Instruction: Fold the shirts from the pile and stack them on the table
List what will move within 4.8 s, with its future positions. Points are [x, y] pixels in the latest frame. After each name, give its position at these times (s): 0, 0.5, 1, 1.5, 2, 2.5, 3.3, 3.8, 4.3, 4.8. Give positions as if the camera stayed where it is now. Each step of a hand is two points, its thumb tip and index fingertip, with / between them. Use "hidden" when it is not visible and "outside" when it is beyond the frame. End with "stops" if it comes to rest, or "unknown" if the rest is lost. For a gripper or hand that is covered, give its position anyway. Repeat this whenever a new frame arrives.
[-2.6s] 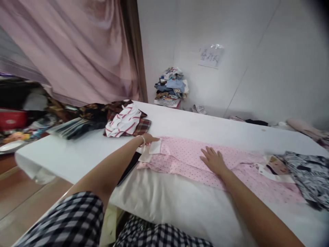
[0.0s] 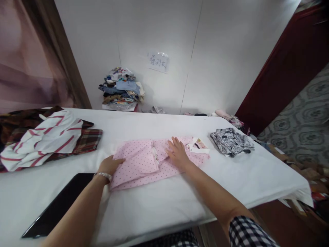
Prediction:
pink dotted shirt: [157, 162] [157, 161] [165, 158] [178, 155] [176, 154] [176, 155] [175, 155] [177, 156] [175, 158] [175, 158]
right hand: [167, 151]/[168, 142] [150, 148]/[153, 138] [150, 149]/[149, 145] [189, 148]/[183, 147] [184, 153]/[181, 147] unknown

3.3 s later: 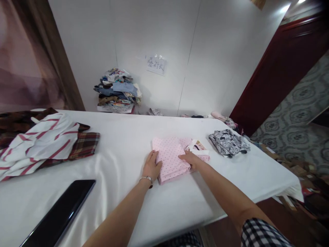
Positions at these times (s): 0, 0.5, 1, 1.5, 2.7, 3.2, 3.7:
pink dotted shirt: [176, 157] [179, 158] [176, 160] [176, 160] [175, 151] [170, 157] [168, 164]
left hand: [159, 161]/[158, 152] [172, 145]/[170, 137] [181, 145]/[179, 138] [178, 144]/[178, 138] [175, 132]/[175, 127] [147, 168]/[154, 154] [151, 165]/[148, 160]
right hand: [178, 156]/[179, 151] [198, 172]/[196, 174] [187, 161]/[186, 165] [189, 161]/[193, 169] [187, 149]/[189, 150] [186, 168]/[185, 161] [186, 163]/[185, 154]

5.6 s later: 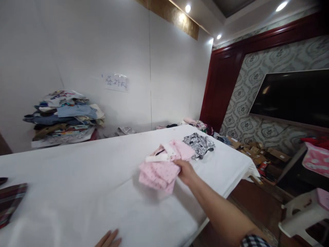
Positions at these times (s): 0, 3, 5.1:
pink dotted shirt: [164, 167] hidden [198, 150]
white shirt with red stripes: outside outside [143, 190]
right hand: [173, 163]/[173, 158] [137, 227]/[126, 227] unknown

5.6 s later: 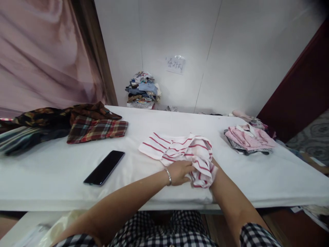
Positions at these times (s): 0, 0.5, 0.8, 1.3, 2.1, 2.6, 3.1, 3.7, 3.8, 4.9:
white shirt with red stripes: [184, 154] [186, 157] [185, 157] [183, 138] [178, 136] [180, 134] [176, 143] stops
left hand: [189, 178]/[196, 169] [170, 155]/[170, 153] [163, 136]/[164, 138] [143, 99]/[143, 100] [168, 149]/[167, 143] [152, 140]/[154, 142] [134, 132]/[135, 130] [157, 160]/[158, 152] [151, 157]/[151, 154] [167, 145]/[167, 145]

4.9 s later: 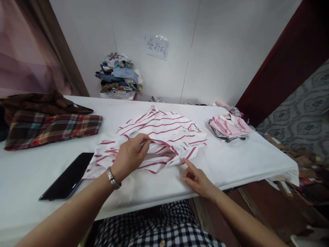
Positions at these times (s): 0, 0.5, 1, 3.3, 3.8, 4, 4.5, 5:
white shirt with red stripes: [157, 139] [156, 144] [155, 148] [154, 136] [162, 141] [167, 138] [158, 140] [155, 140]
left hand: [149, 143]/[149, 143] [146, 140]/[150, 132] [127, 175]/[136, 171] [102, 158]/[102, 162] [104, 164]/[99, 164] [105, 168]/[104, 174] [93, 168]/[96, 160] [121, 161]/[122, 154]
right hand: [184, 180]/[180, 159] [172, 178]/[177, 180] [204, 165]/[204, 162] [204, 134]/[204, 134] [209, 140]/[209, 138] unknown

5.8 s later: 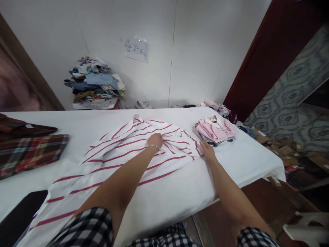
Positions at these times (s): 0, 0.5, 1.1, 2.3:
white shirt with red stripes: [136, 156] [137, 157] [136, 157] [132, 163]
left hand: [162, 138]/[162, 138] [148, 137]/[146, 134] [162, 131]/[163, 130] unknown
right hand: [200, 142]/[199, 143] [196, 147]/[198, 143] stops

